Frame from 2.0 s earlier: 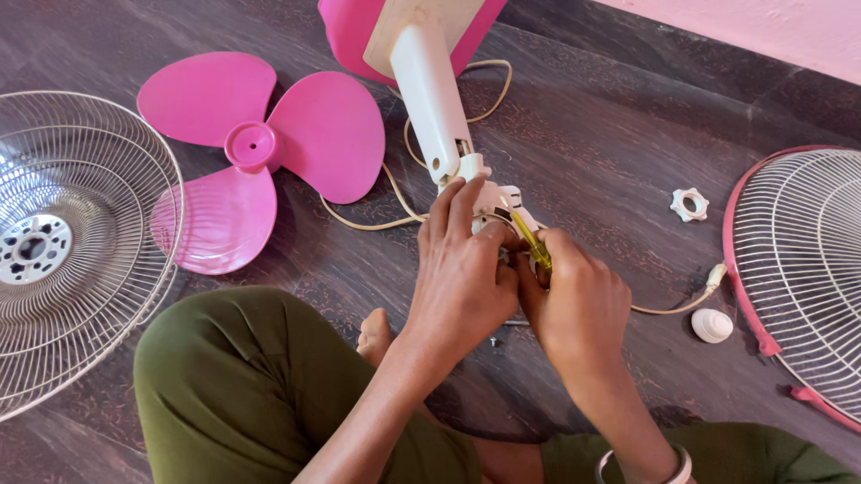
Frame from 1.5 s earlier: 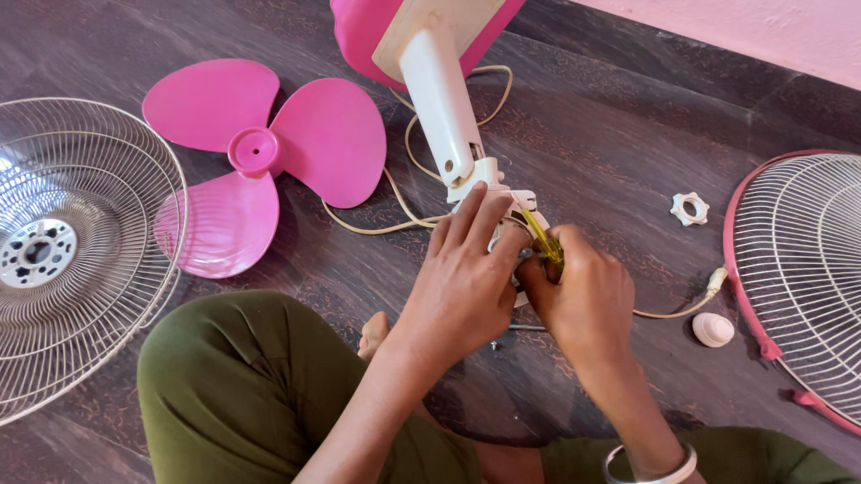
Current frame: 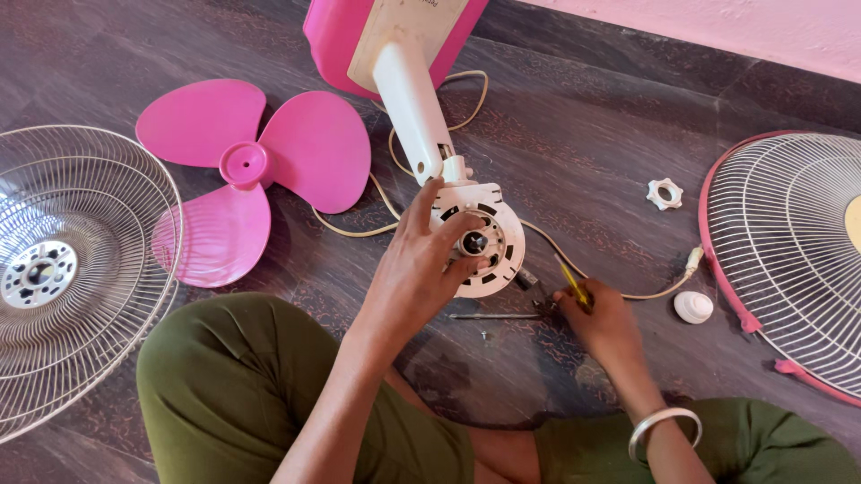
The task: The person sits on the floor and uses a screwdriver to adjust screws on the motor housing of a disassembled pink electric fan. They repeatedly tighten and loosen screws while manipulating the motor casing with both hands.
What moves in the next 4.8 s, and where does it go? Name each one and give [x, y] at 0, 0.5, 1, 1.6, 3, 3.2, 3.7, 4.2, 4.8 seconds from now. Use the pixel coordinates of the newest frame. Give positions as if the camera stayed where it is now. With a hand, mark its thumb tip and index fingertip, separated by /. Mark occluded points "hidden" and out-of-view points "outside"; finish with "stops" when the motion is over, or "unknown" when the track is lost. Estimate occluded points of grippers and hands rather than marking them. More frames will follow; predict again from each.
yellow screwdriver: [573, 284] [555, 246] [545, 234] [541, 235] [530, 238] [529, 239] [529, 240] [527, 235] [522, 220]
left hand: [486, 264]/[479, 220] [484, 254]/[476, 214] [449, 241]/[430, 183] [439, 234]/[417, 238] [443, 263]/[427, 274] [443, 264]/[429, 273] [444, 264]/[429, 274] [421, 242]/[407, 249] [437, 201]/[421, 204]
right hand: [558, 295]/[573, 297] [532, 256]/[521, 247] [511, 245]/[514, 236] [506, 249]/[511, 239] [501, 252]/[508, 260] [501, 253]/[509, 260] [501, 253]/[508, 264] [502, 253]/[508, 256] [498, 236]/[502, 234]

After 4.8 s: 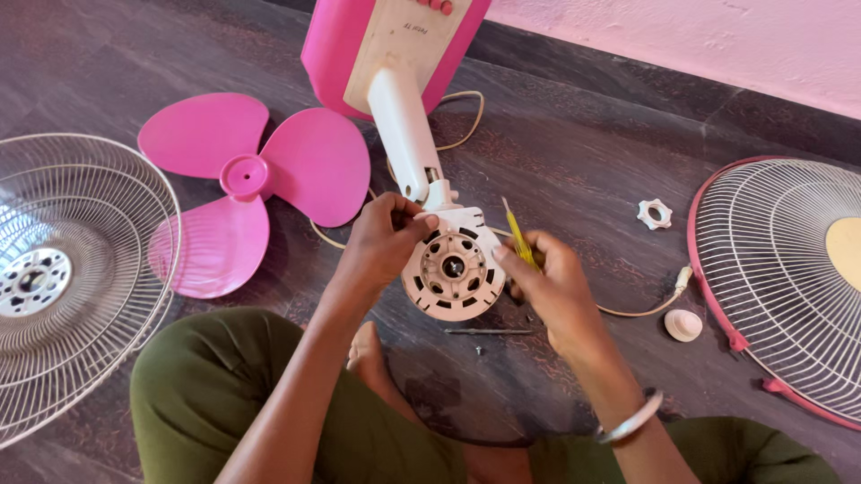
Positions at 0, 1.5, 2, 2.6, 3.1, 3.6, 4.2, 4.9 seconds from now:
yellow screwdriver: [519, 238] [519, 258] [530, 283] [532, 289] [531, 282] [520, 264] stops
left hand: [437, 218]/[421, 220] [431, 219]/[416, 222] [435, 212]/[406, 242] [433, 212]/[400, 234] [431, 213]/[403, 236] [413, 246]/[397, 256] [422, 260]/[411, 273] [426, 261]/[412, 277]
right hand: [495, 253]/[500, 250] [506, 276]/[503, 273] [521, 281]/[513, 278] [517, 284]/[517, 282] [508, 287]/[516, 282] [493, 275]/[497, 273] [491, 275]/[495, 275] [488, 276]/[493, 284]

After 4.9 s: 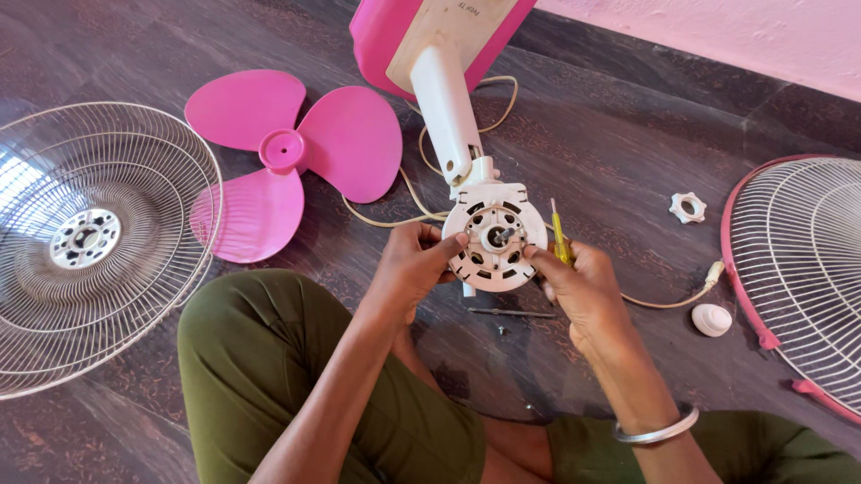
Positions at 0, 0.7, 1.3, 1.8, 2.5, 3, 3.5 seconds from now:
yellow screwdriver: [560, 238] [556, 262] [554, 258] [557, 267] [542, 291] [573, 295] [603, 295]
left hand: [465, 231]/[449, 247] [488, 268]/[460, 275] [486, 266]/[462, 272] [470, 296]/[427, 205] [520, 242]/[494, 167] [515, 250]/[468, 164] [514, 254]/[469, 166]
right hand: [526, 249]/[529, 258] [522, 271]/[530, 276] [519, 265]/[526, 274] [537, 268]/[532, 274] [548, 287]/[528, 285] [564, 309]/[565, 270] [568, 318]/[554, 282]

